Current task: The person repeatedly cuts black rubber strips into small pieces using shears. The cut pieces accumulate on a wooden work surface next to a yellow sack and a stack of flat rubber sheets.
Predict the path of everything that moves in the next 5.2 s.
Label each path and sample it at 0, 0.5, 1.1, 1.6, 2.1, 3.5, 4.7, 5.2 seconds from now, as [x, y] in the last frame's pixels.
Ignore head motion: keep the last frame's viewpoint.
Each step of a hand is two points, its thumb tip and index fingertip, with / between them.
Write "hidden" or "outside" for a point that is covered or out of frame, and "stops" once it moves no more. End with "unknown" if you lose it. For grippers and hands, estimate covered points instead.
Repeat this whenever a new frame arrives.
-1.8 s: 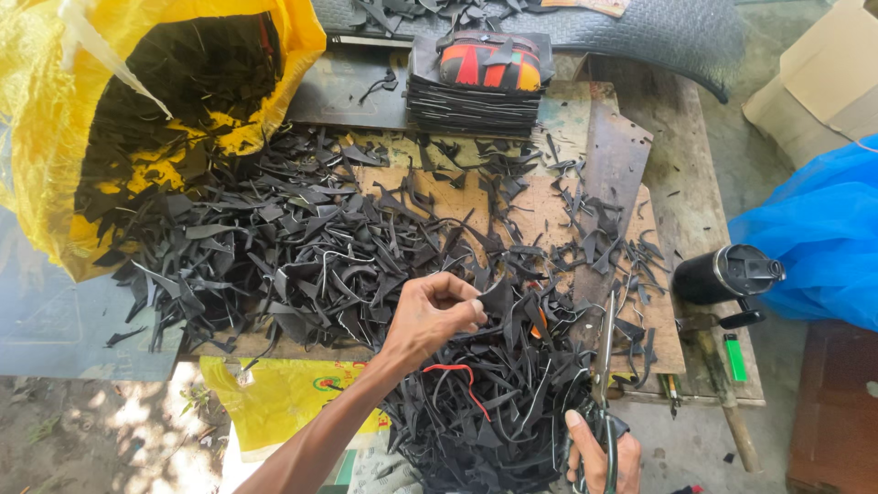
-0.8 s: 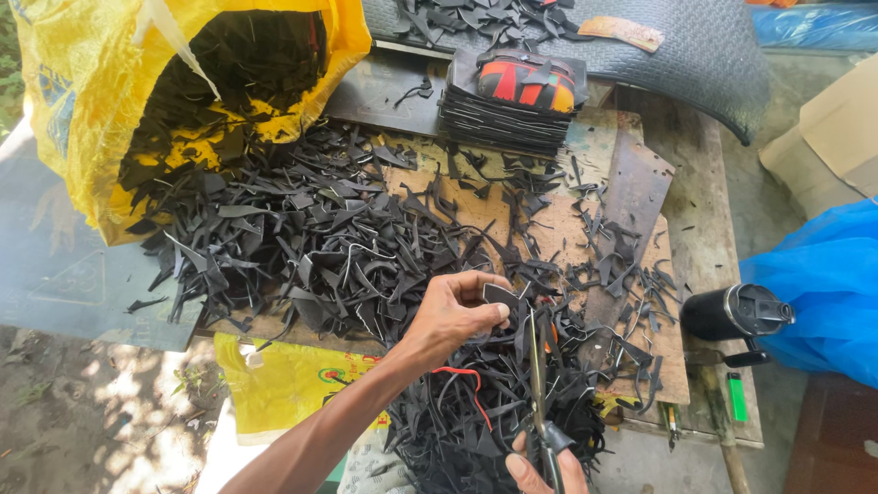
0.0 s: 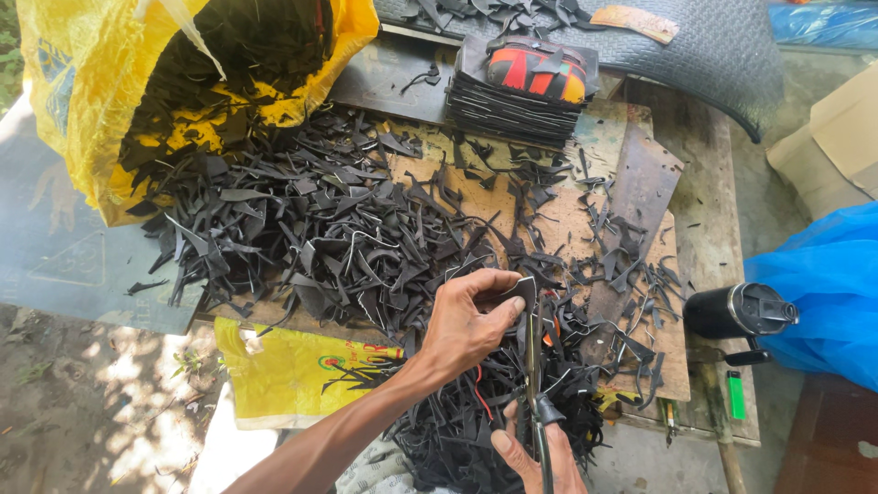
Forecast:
large metal shears with dark handles: [532, 387] [539, 381] [540, 381] [536, 382] [537, 376] [545, 376] [549, 377] [547, 383]
small black rubber scrap with white edge: [520, 292] [522, 298] [523, 302] [523, 301] [524, 299] [541, 291] [542, 300] [543, 302]
left hand: [521, 303]/[523, 281] [525, 316]/[529, 282] [526, 314]/[530, 283] [518, 297]/[523, 281] [524, 311]/[524, 294] [539, 308]/[541, 283] [541, 317]/[546, 286] [541, 319]/[545, 289]
right hand: [501, 439]/[519, 413] [497, 431]/[512, 409] [499, 426]/[514, 403] [510, 416]/[514, 414] [511, 412]/[513, 415] [506, 416]/[516, 398] [527, 414]/[522, 414] [529, 417]/[526, 425]

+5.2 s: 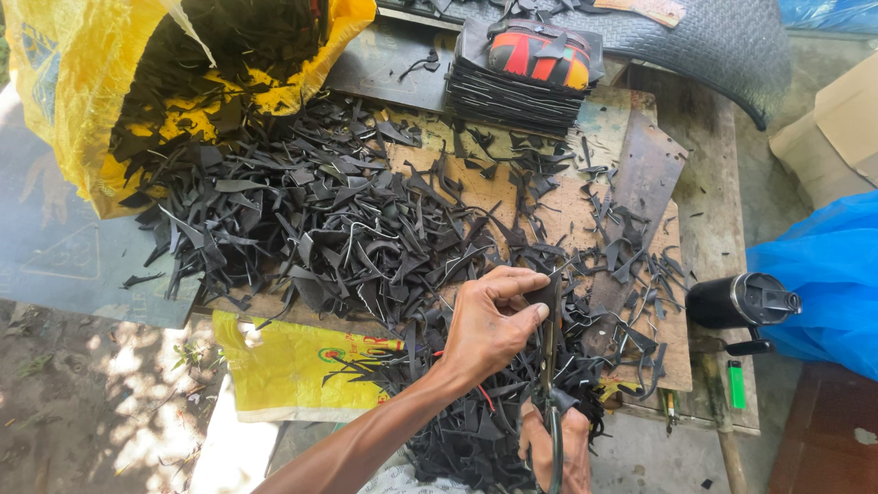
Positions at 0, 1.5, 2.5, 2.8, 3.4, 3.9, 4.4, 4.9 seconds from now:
large metal shears with dark handles: [547, 375] [545, 383] [534, 369] [536, 364] [530, 374] [531, 367] [584, 361] [591, 377]
small black rubber scrap with white edge: [545, 295] [541, 310] [533, 293] [533, 294] [523, 300] [522, 299] hidden hidden
handful of black rubber scraps: hidden hidden hidden hidden hidden hidden [539, 253] [545, 314]
left hand: [543, 312]/[547, 282] [538, 326]/[543, 301] [531, 307]/[535, 281] [531, 312]/[536, 285] [522, 313]/[526, 289] [521, 313]/[526, 287] [551, 267]/[539, 207] [548, 331]/[545, 316]
right hand: [529, 409]/[526, 417] [508, 422]/[515, 426] [504, 394]/[508, 407] [507, 383]/[507, 398] [507, 395]/[500, 412] [503, 388]/[501, 412] [549, 398]/[548, 392] [555, 405]/[550, 409]

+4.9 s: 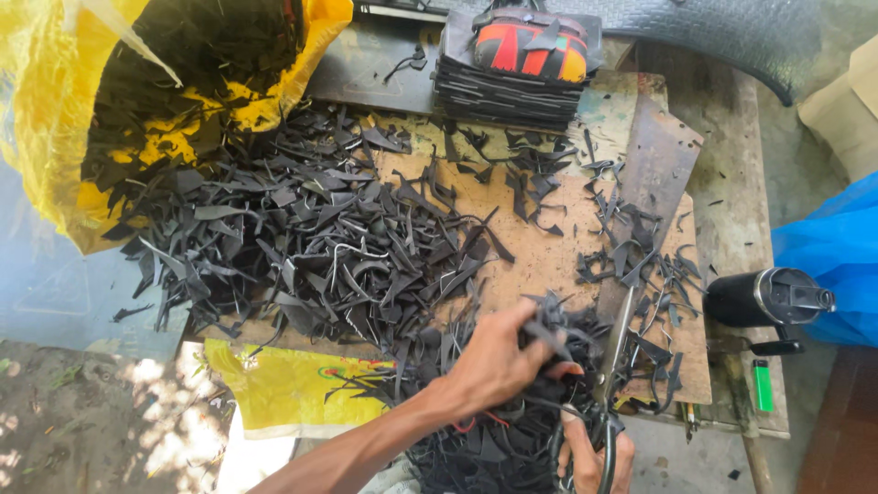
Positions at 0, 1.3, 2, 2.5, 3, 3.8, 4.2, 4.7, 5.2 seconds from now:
large metal shears with dark handles: [605, 384] [607, 396] [622, 387] [618, 382] [615, 379] [602, 384] [597, 381] [572, 316] [583, 327]
broad jagged black rubber piece: hidden hidden hidden hidden hidden [463, 329] [452, 282] [498, 290] [507, 296]
heap of black rubber offcuts: [362, 266] [362, 266] [362, 266] [400, 246] [376, 241] stops
left hand: [553, 347]/[549, 328] [465, 302]/[481, 281] [436, 346]/[401, 285] [419, 284]/[367, 217] [396, 305]/[355, 239] [451, 345]/[452, 300] [441, 312]/[438, 275] [487, 351]/[462, 272] [491, 344]/[458, 282]
right hand: [567, 415]/[562, 419] [573, 424]/[570, 433] [563, 402]/[561, 397] unknown

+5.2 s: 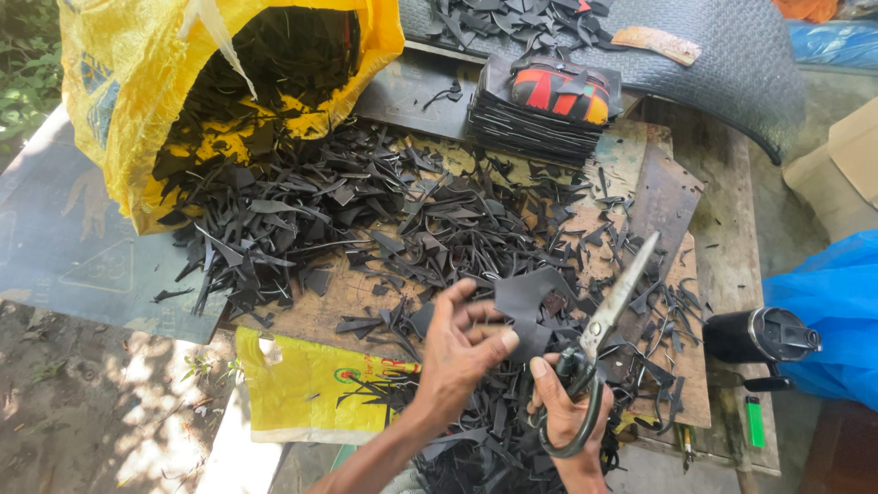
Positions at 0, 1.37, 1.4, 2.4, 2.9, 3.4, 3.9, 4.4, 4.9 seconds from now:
large metal shears with dark handles: [590, 340] [512, 397] [512, 392] [547, 389] [565, 363] [514, 388] [516, 374] [517, 371] [522, 369]
broad jagged black rubber piece: [527, 303] [501, 249] [503, 255] [524, 274] [516, 294] [506, 277] [508, 292] [508, 295] [514, 297]
left hand: [512, 343]/[482, 290] [476, 286]/[462, 265] [478, 290]/[463, 272] [484, 300]/[479, 264] [483, 310]/[487, 266] [481, 290]/[486, 244] [488, 309]/[494, 257] [490, 311]/[496, 258] [495, 312]/[500, 261]
right hand: [540, 366]/[543, 361] [489, 437]/[485, 426] [489, 432]/[484, 421] [513, 422]/[510, 417] [526, 401]/[521, 386] [485, 446]/[498, 419] [483, 418]/[500, 392] [479, 416]/[495, 399] [495, 406]/[500, 414]

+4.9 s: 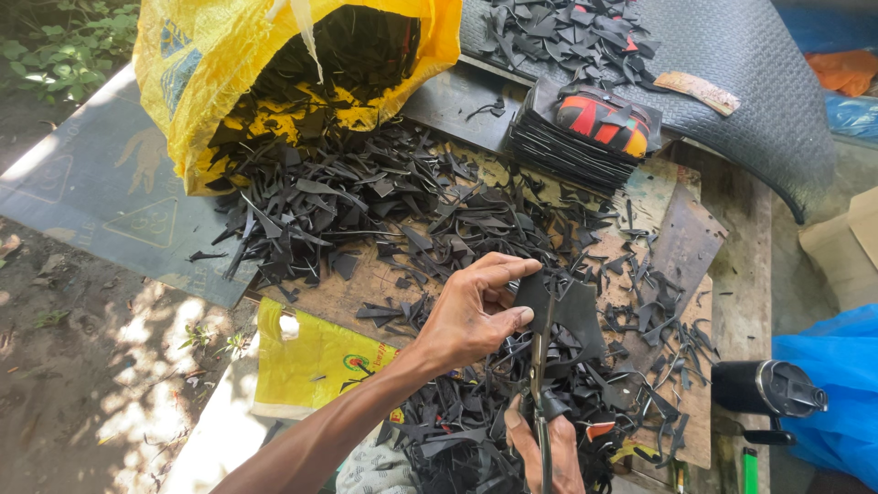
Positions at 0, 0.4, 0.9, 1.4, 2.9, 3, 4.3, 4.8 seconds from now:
large metal shears with dark handles: [538, 379] [540, 381] [539, 389] [537, 392] [548, 397] stops
broad jagged black rubber piece: [549, 303] [551, 304] [542, 303] [540, 302] [531, 276] [538, 281] [567, 313] [568, 309]
left hand: [529, 316]/[539, 268] [533, 317]/[545, 269] [534, 321]/[545, 275] [532, 320]/[542, 283] [527, 291]/[517, 261] [537, 297]/[531, 260] [563, 332]/[566, 297] [563, 326]/[565, 292]
right hand: [508, 410]/[511, 420] [517, 416]/[515, 419] [517, 418]/[520, 440] [515, 416]/[515, 428] [511, 419]/[517, 436] [510, 419]/[517, 426] [521, 411]/[527, 409] [521, 423]/[523, 423]

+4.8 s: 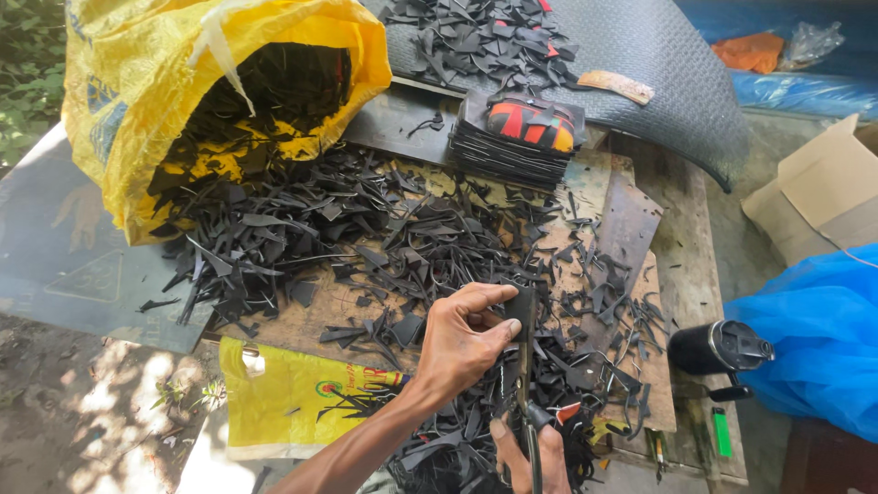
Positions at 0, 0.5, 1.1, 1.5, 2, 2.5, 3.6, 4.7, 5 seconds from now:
large metal shears with dark handles: [521, 392] [522, 401] [523, 405] [540, 393] [541, 400] [540, 412] [522, 408] [533, 367] [511, 382]
broad jagged black rubber piece: [520, 307] [523, 316] [530, 327] [534, 307] [483, 292] hidden hidden hidden hidden
small flat black rubber scrap: hidden hidden hidden hidden hidden hidden [410, 322] [493, 291] [493, 280]
left hand: [516, 324]/[516, 291] [521, 333]/[522, 300] [526, 347]/[529, 314] [531, 330]/[518, 275] [484, 299]/[488, 283] [477, 296]/[473, 273] [408, 325]/[404, 314] [493, 302]/[498, 270] [490, 294]/[497, 258]
right hand: [497, 426]/[501, 425] [498, 428]/[501, 449] [497, 414]/[502, 424] [510, 411]/[515, 415] [516, 418]/[520, 418] [517, 440]/[521, 434] [500, 439]/[509, 449] [495, 393]/[500, 392] [480, 434]/[491, 413]

